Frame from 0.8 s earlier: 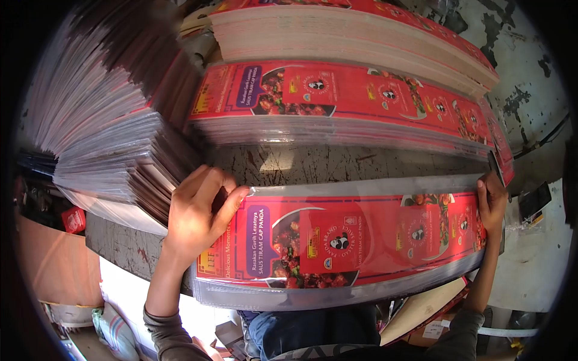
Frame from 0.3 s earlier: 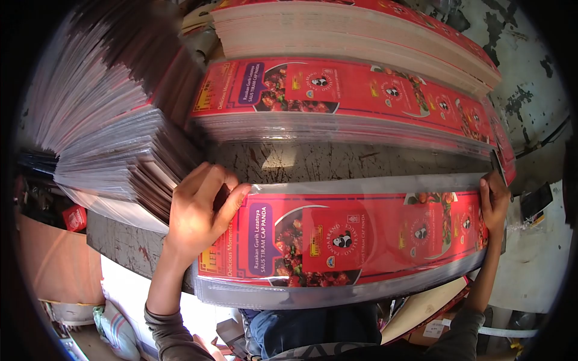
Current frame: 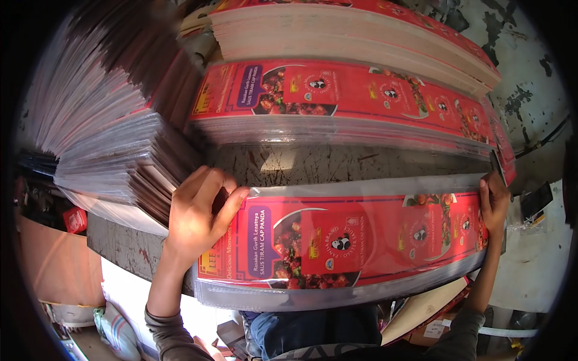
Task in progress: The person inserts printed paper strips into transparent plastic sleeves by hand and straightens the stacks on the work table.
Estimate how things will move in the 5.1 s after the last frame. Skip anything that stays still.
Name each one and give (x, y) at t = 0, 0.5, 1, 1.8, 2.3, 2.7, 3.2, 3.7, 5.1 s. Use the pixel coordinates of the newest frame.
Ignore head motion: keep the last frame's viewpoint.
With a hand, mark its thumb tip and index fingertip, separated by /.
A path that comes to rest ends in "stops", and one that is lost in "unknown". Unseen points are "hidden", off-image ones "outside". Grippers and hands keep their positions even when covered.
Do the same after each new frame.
red printed strip in clear plastic sleeve: (378, 238) (379, 238) (381, 238) (387, 94) (355, 82) (354, 80) (354, 80) (354, 80) (354, 92)
left hand: (240, 190)/(227, 190) (241, 190)/(227, 191) (236, 192)/(221, 196) (227, 13)/outside (282, 153)/(276, 100) (136, 57)/outside (291, 101)/(355, 109) (314, 282)/(308, 203) (275, 74)/(266, 61)
right hand: (485, 179)/(487, 189) (484, 181)/(486, 189) (486, 177)/(489, 189) (487, 80)/(493, 87) (420, 95)/(428, 90) (518, 109)/(500, 42) (332, 231)/(344, 82) (400, 36)/(410, 12) (363, 80)/(378, 67)

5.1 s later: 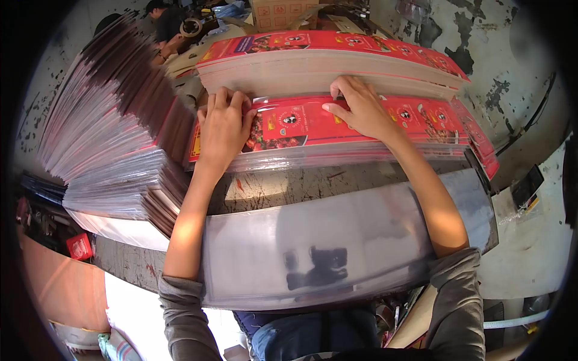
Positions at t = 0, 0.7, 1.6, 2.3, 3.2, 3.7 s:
left hand: (252, 113)/(244, 103) (251, 102)/(240, 90) (293, 147)/(274, 107) unknown
right hand: (325, 108)/(337, 95) (326, 99)/(340, 95) (322, 93)/(334, 78) (364, 62)/(364, 46) (369, 58)/(363, 49) (377, 53)/(373, 45)

